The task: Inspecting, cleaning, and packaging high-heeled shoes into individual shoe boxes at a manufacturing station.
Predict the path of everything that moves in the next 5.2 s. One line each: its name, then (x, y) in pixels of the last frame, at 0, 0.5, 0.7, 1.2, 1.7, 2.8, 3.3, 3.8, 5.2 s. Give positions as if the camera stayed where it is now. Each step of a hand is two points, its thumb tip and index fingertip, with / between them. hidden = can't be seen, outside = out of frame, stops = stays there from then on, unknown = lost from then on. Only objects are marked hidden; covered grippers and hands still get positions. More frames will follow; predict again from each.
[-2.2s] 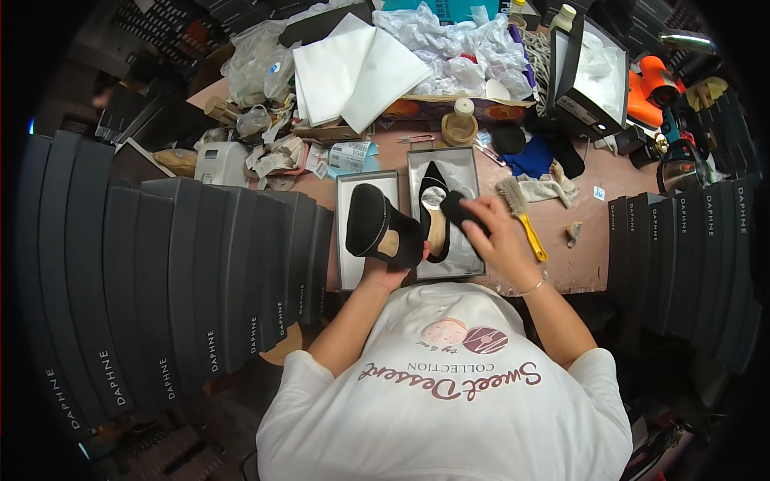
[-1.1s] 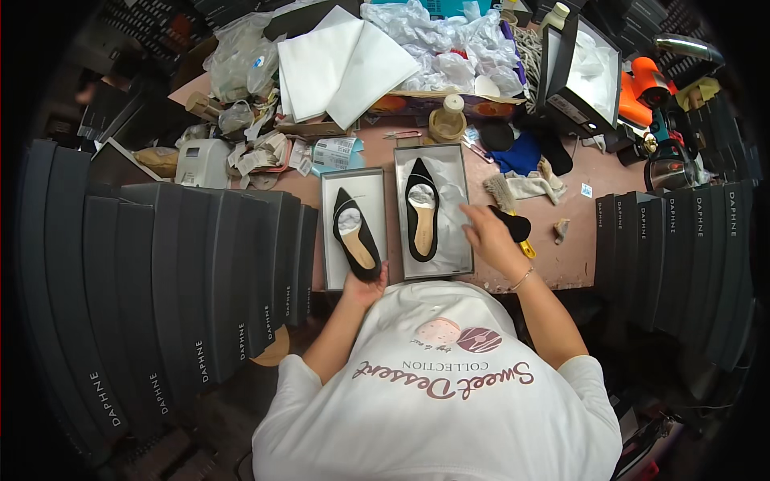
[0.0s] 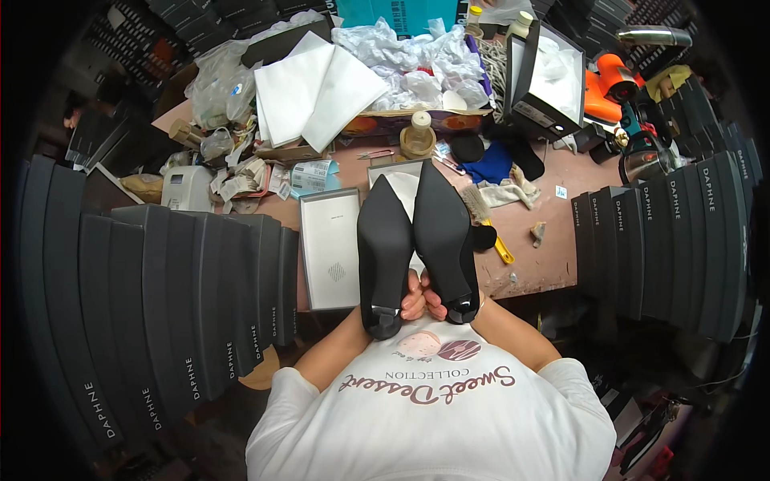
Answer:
black pointed high-heeled shoe: (384, 253) (391, 265) (389, 262) (361, 248) (332, 247) stops
black pointed high-heeled shoe: (444, 240) (456, 264) (454, 262) (424, 235) (386, 228) (395, 260) (423, 253) (426, 250) (386, 241)
black oblong sponge pad: (484, 238) (484, 238) (484, 238) (484, 238) (484, 238) (392, 243) (458, 217) stops
small yellowish-grey rubber eraser: (537, 233) (537, 233) (537, 233) (537, 233) (537, 233) (537, 233) (537, 233) (518, 221) (426, 132)
left hand: (392, 273)/(414, 286) (392, 281)/(414, 300) (394, 283)/(416, 304) (378, 264)/(386, 282) (338, 189)/(381, 169) (382, 216)/(408, 211) (405, 205)/(426, 202) (412, 203)/(432, 203) (379, 205)/(405, 205)
right hand: (440, 264)/(425, 283) (431, 279)/(415, 297) (427, 278)/(410, 295) (422, 263)/(402, 277) (385, 270)/(372, 268) (389, 260)/(396, 251) (510, 239)/(513, 226) (518, 227)/(518, 224) (427, 139)/(421, 113)

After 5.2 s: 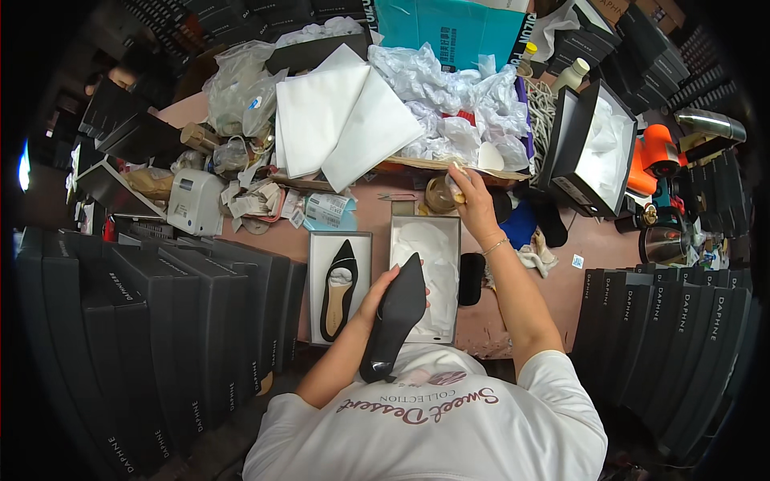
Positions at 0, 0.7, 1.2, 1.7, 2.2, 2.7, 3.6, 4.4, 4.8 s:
black pointed high-heeled shoe: (396, 315) (390, 320) (398, 333) (398, 355) (401, 358) (408, 361) (396, 363) (406, 363) (403, 363)
small yellowish-grey rubber eraser: (456, 190) (470, 197) (400, 338) (397, 353) (394, 358) (427, 352) (396, 328) (408, 391) (410, 304)
left hand: (393, 265)/(420, 264) (386, 269)/(417, 263) (401, 277)/(424, 269) (400, 298)/(422, 286) (393, 293)/(427, 285) (405, 305)/(438, 301) (379, 292)/(419, 297) (389, 302)/(434, 306) (387, 306)/(419, 292)
right hand: (455, 195)/(454, 167) (467, 195)/(472, 168) (405, 343)/(400, 337) (402, 350)/(401, 346) (401, 351)/(402, 351) (420, 372)/(425, 370) (397, 324)/(404, 323) (419, 354)/(427, 352) (391, 335)/(400, 332)

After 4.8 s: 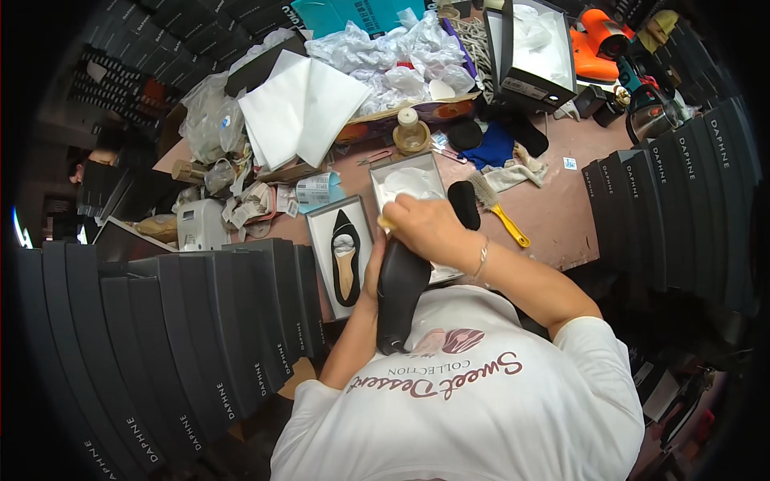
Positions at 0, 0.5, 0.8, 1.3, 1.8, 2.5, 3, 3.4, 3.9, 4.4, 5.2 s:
black pointed high-heeled shoe: (345, 257) (345, 257) (345, 257) (345, 257) (345, 257) (377, 265) (389, 287) (396, 291) (398, 293) (411, 290) (391, 259)
black pointed high-heeled shoe: (401, 285) (398, 284) (401, 287) (399, 281) (402, 240) (415, 219) stops
black oblong sponge pad: (464, 204) (464, 204) (464, 204) (464, 204) (464, 204) (464, 204) (464, 204) (464, 204) (464, 204) (464, 188) (462, 167)
small yellowish-grey rubber eraser: (386, 221) (392, 210) (402, 218) (419, 223) (438, 192) (442, 162) (391, 298) (390, 217) (402, 236) (429, 200) (499, 172)
left hand: (376, 241)/(405, 223) (367, 232)/(411, 222) (359, 232)/(414, 223) (385, 235)/(427, 226) (378, 215)/(364, 199) (358, 303)/(397, 267) (378, 226)/(413, 217) (368, 238)/(404, 228) (382, 235)/(416, 224) (397, 235)/(436, 225) (367, 217)/(405, 213)
right hand: (384, 264)/(390, 256) (371, 228)/(381, 222) (401, 250)/(408, 244) (419, 275)/(419, 269) (445, 170)/(442, 183) (425, 162)/(424, 172) (394, 276)/(398, 268) (392, 224)/(395, 215) (404, 276)/(408, 271) (432, 207)/(440, 198) (471, 181)/(469, 159)

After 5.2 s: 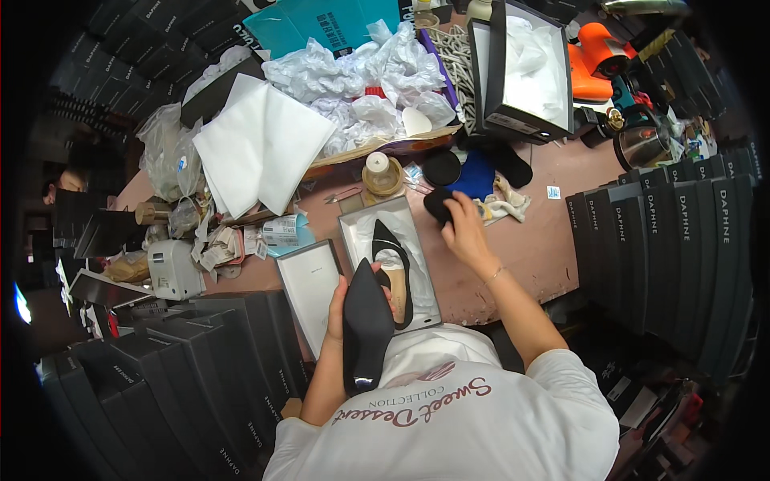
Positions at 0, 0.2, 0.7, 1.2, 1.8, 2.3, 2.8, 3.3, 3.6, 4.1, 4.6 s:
black pointed high-heeled shoe: (366, 325) (367, 325) (361, 340) (354, 366) (340, 361) (311, 350) (306, 320) (318, 348) stops
black pointed high-heeled shoe: (392, 269) (392, 269) (392, 269) (392, 269) (392, 269) (392, 269) (392, 269) (376, 322) (378, 353) (372, 356) (371, 362)
black oblong sponge pad: (440, 207) (440, 167) (364, 339) (360, 376) (359, 399) (355, 387) (446, 294) (448, 250) (374, 283) (371, 360) (366, 325)
left hand: (338, 275)/(379, 265) (341, 274)/(380, 265) (338, 281)/(369, 264) (324, 304)/(367, 287) (301, 312)/(321, 294) (260, 318)/(273, 300) (347, 287)/(321, 268) (355, 353)/(365, 346) (358, 340)/(385, 295) (343, 322)/(384, 307) (341, 337)/(385, 324)
right hand: (450, 222)/(448, 199) (446, 176)/(443, 157) (377, 337)/(371, 328) (361, 360)/(364, 357) (378, 389)/(365, 387) (381, 376)/(363, 374) (448, 284)/(443, 273) (451, 236)/(446, 222) (380, 264)/(372, 250) (370, 351)/(380, 349) (362, 317)/(369, 315)

